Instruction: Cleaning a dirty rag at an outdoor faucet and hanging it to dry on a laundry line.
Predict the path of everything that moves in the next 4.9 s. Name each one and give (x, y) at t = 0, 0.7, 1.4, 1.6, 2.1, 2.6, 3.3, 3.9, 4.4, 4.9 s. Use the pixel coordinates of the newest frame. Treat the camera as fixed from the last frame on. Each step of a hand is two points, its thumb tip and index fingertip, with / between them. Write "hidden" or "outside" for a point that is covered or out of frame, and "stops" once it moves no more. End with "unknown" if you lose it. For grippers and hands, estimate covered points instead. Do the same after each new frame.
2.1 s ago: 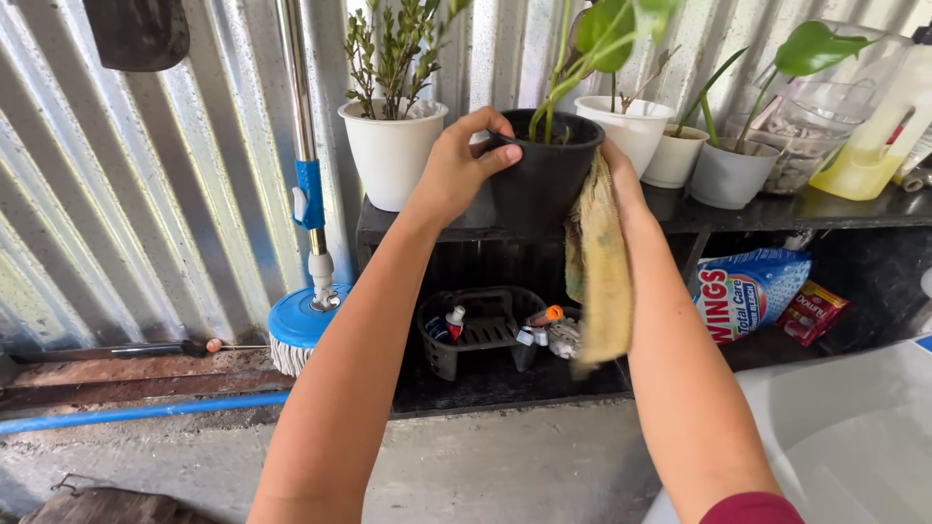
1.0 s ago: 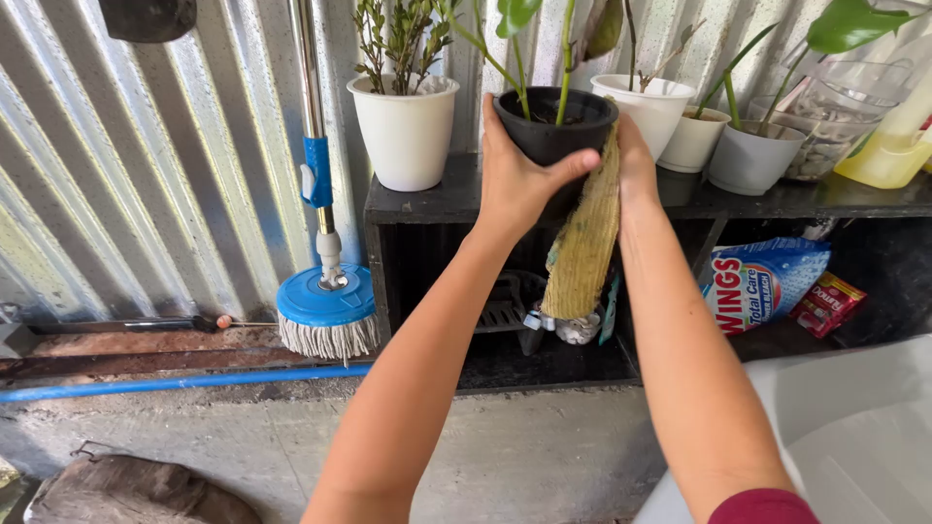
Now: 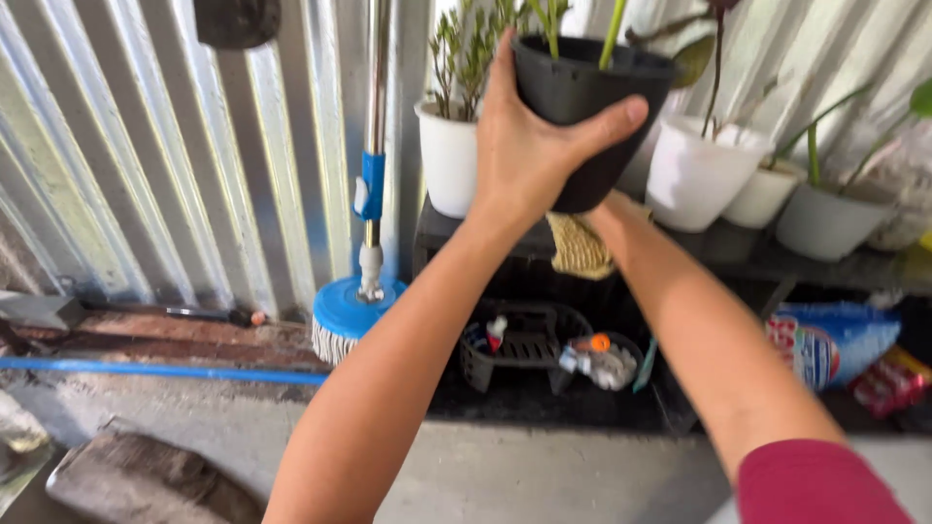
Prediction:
yellow rag: (580, 245) (600, 272) (630, 273) (686, 265) (662, 258) (656, 143) (670, 244) (641, 144) (564, 271) (524, 296)
black plant pot: (585, 116) (600, 126) (601, 129) (604, 140) (614, 132) (604, 133) (617, 182) stops
white pot with small-leaved shrub: (451, 157) (451, 157) (451, 157) (451, 157) (451, 157) (451, 157) (451, 157) outside (442, 161) (375, 171)
left hand: (631, 118)/(507, 27) (641, 125)/(530, 27) (602, 147)/(474, 74) (574, 165)/(448, 95) (593, 153)/(489, 97) (587, 132)/(481, 92) (596, 135)/(504, 85) outside (522, 100)/(459, 59) (488, 122)/(434, 95)
right hand: (540, 126)/(524, 103) (540, 178)/(531, 147) (633, 214)/(639, 198) (682, 190)/(687, 182) (673, 185)/(685, 183) (674, 25)/(668, 14) (663, 168)/(702, 143) (666, 56)/outside (514, 207)/(506, 188) (480, 262)/(478, 207)

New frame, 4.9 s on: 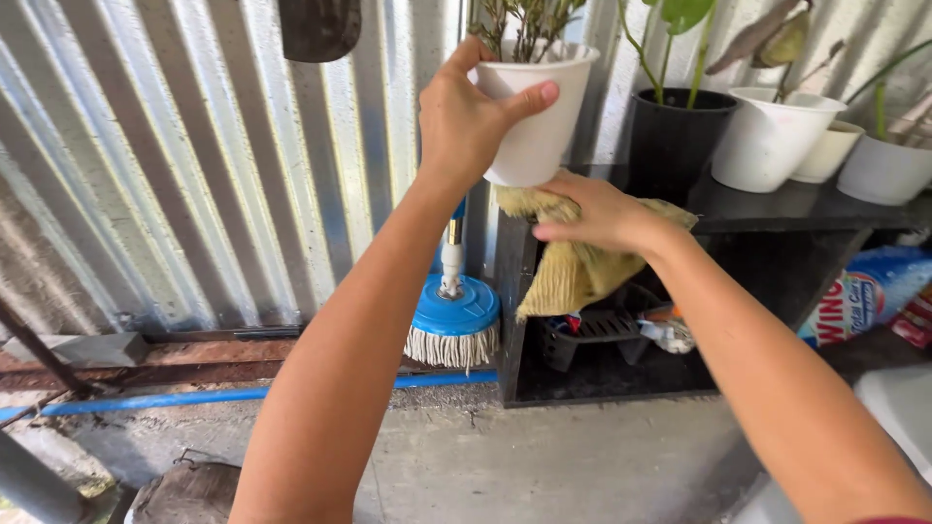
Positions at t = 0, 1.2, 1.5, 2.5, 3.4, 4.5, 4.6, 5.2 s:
yellow rag: (582, 262) (594, 163) (587, 218) (620, 153) (581, 180) (610, 260) (607, 223) (573, 209)
white pot with small-leaved shrub: (533, 119) (542, 114) (550, 138) (534, 149) (510, 121) (498, 130) (489, 138) (502, 156)
left hand: (560, 91)/(501, 70) (558, 91)/(506, 79) (558, 108)/(515, 101) (567, 149)/(509, 126) (532, 105)/(485, 88) (527, 103)/(476, 87) (525, 119)/(473, 97) (517, 163)/(458, 103)
right hand: (539, 232)/(531, 181) (614, 167)/(578, 143) (629, 149)/(572, 126) (591, 132)/(565, 132) (562, 167)/(591, 138) (591, 222)/(595, 202) (619, 175)/(614, 171) (606, 124)/(593, 109)

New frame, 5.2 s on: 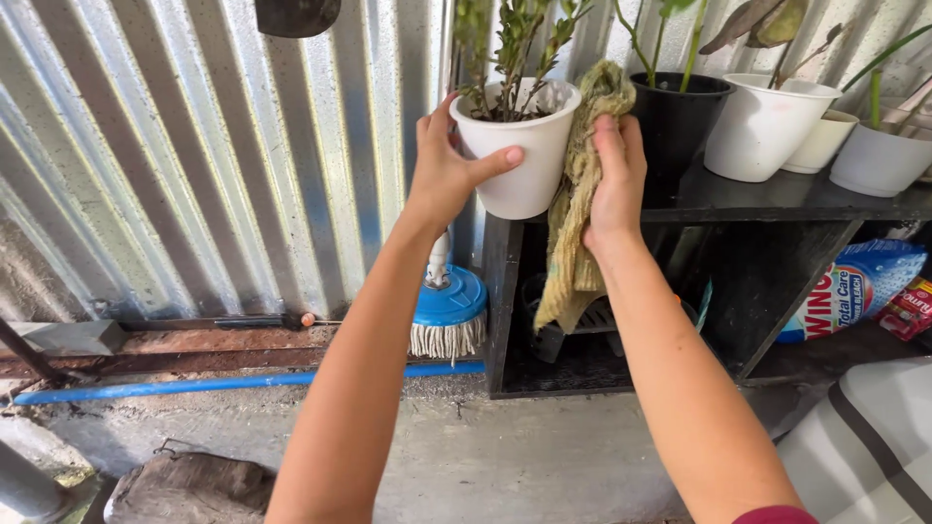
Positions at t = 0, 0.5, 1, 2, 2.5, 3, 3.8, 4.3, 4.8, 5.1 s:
yellow rag: (577, 204) (565, 214) (566, 180) (612, 267) (580, 265) (747, 264) (752, 242) (772, 228) (748, 242) (667, 308)
black plant pot: (676, 128) (676, 128) (676, 128) (676, 128) (676, 128) (676, 128) (695, 154) (691, 141) (647, 149) (582, 160)
white pot with small-leaved shrub: (517, 151) (521, 148) (523, 142) (497, 128) (464, 138) (480, 162) (526, 177) (511, 159) (530, 157) (498, 177)
left hand: (522, 157)/(458, 93) (523, 149)/(467, 93) (525, 141)/(459, 92) (517, 124)/(436, 76) (493, 131)/(410, 94) (495, 162)/(432, 115) (529, 178)/(489, 129) (496, 158)/(470, 105) (545, 151)/(482, 109) (510, 173)/(458, 131)
right hand: (615, 120)/(598, 104) (582, 154)/(589, 124) (570, 150)/(586, 117) (550, 197)/(550, 191) (526, 210)/(522, 202) (685, 193)/(690, 191) (701, 156)/(727, 127) (723, 145)/(745, 112) (701, 150)/(719, 115) (632, 242)/(654, 226)

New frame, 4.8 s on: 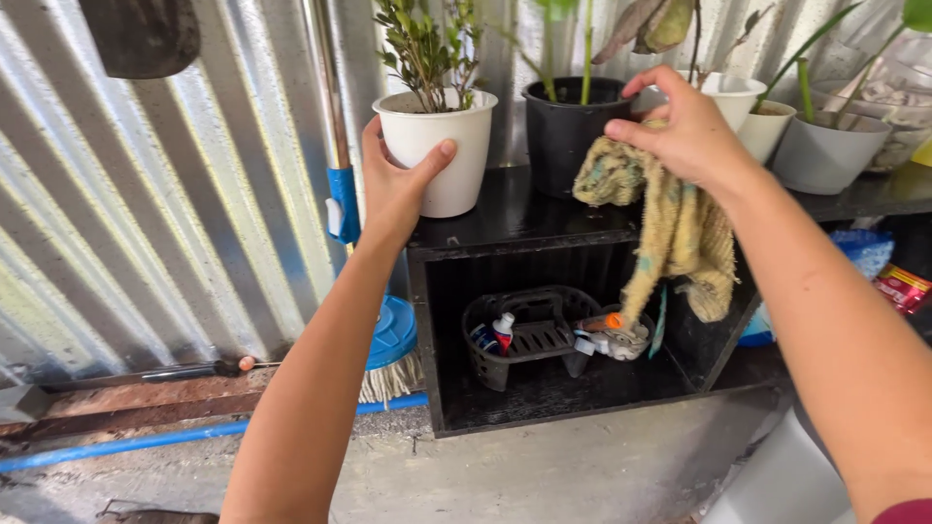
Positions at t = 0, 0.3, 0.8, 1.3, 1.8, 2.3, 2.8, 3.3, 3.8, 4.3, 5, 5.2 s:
yellow rag: (667, 218) (586, 289) (715, 274) (598, 386) (540, 427) (410, 378) (234, 401) (36, 467) outside outside outside outside
black plant pot: (574, 134) (519, 149) (519, 149) (519, 149) (519, 149) hidden hidden hidden hidden hidden hidden hidden
white pot with small-leaved shrub: (437, 151) (412, 173) (405, 159) (405, 159) (405, 159) hidden hidden hidden hidden hidden hidden hidden
left hand: (449, 144)/(396, 109) (422, 168)/(377, 131) (337, 241)/(310, 215) (401, 321)/(399, 314) (509, 394)/(507, 392) (379, 353)/(394, 366) (192, 390)/(215, 380) outside/(8, 451) outside outside outside outside
right hand: (611, 131)/(629, 94) (548, 226)/(568, 209) (719, 214)/(728, 201) (608, 395)/(617, 391) (575, 396)/(568, 381) (398, 347)/(396, 348) (247, 377)/(237, 377) (55, 446)/(43, 464) outside outside outside outside

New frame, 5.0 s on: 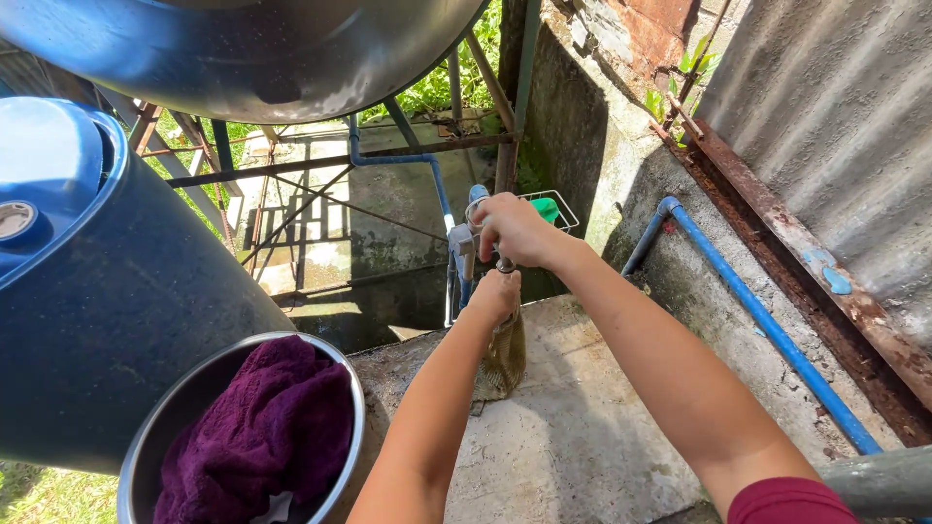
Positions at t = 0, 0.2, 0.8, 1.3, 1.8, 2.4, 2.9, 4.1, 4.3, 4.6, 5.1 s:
yellow rag: (504, 349) (503, 350) (503, 352) (505, 317) (494, 319) (524, 327) (503, 330) (510, 359) (511, 343) (502, 333) (525, 328)
left hand: (514, 289)/(517, 276) (522, 279)/(520, 283) (520, 301)/(522, 285) (489, 290)/(500, 279) (477, 299)/(483, 310) (532, 304)/(530, 299) (501, 298)/(503, 299) (474, 294)/(492, 314) (471, 324)/(499, 330) (486, 309)/(508, 303) (532, 301)/(527, 309)
right hand: (502, 243)/(487, 247) (482, 231)/(511, 218) (518, 235)/(509, 227) (533, 305)/(510, 304) (488, 281)/(496, 293) (554, 283)/(512, 299) (514, 299)/(510, 293) (490, 320)/(505, 306) (503, 297)/(501, 297) (496, 311)/(494, 314) (537, 288)/(538, 286)

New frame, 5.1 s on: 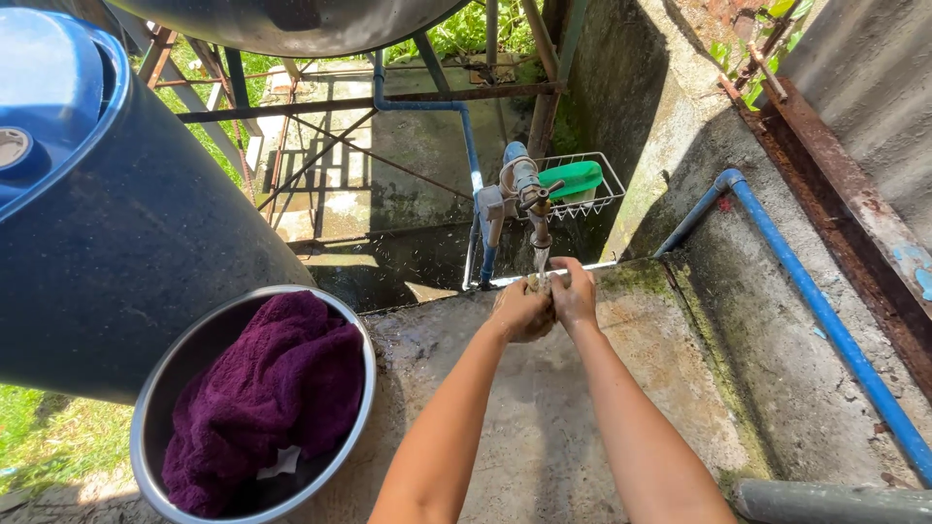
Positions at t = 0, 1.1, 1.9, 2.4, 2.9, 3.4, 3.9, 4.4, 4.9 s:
yellow rag: (539, 309) (573, 314) (524, 303) (503, 316) (551, 320) (552, 291) (569, 309) (514, 280) (515, 292)
left hand: (550, 282)/(542, 288) (577, 299)/(581, 278) (504, 278)/(529, 284) (494, 295)/(482, 294) (575, 273)/(565, 276) (561, 323)/(548, 295) (563, 282)/(565, 266) (500, 265)/(519, 265) (499, 273)/(481, 277)
right hand: (555, 269)/(557, 267) (598, 294)/(561, 291) (506, 276)/(519, 282) (512, 281)/(537, 274) (579, 257)/(563, 251) (584, 241)/(580, 247) (602, 299)/(570, 284) (497, 270)/(517, 259) (526, 258)/(545, 268)

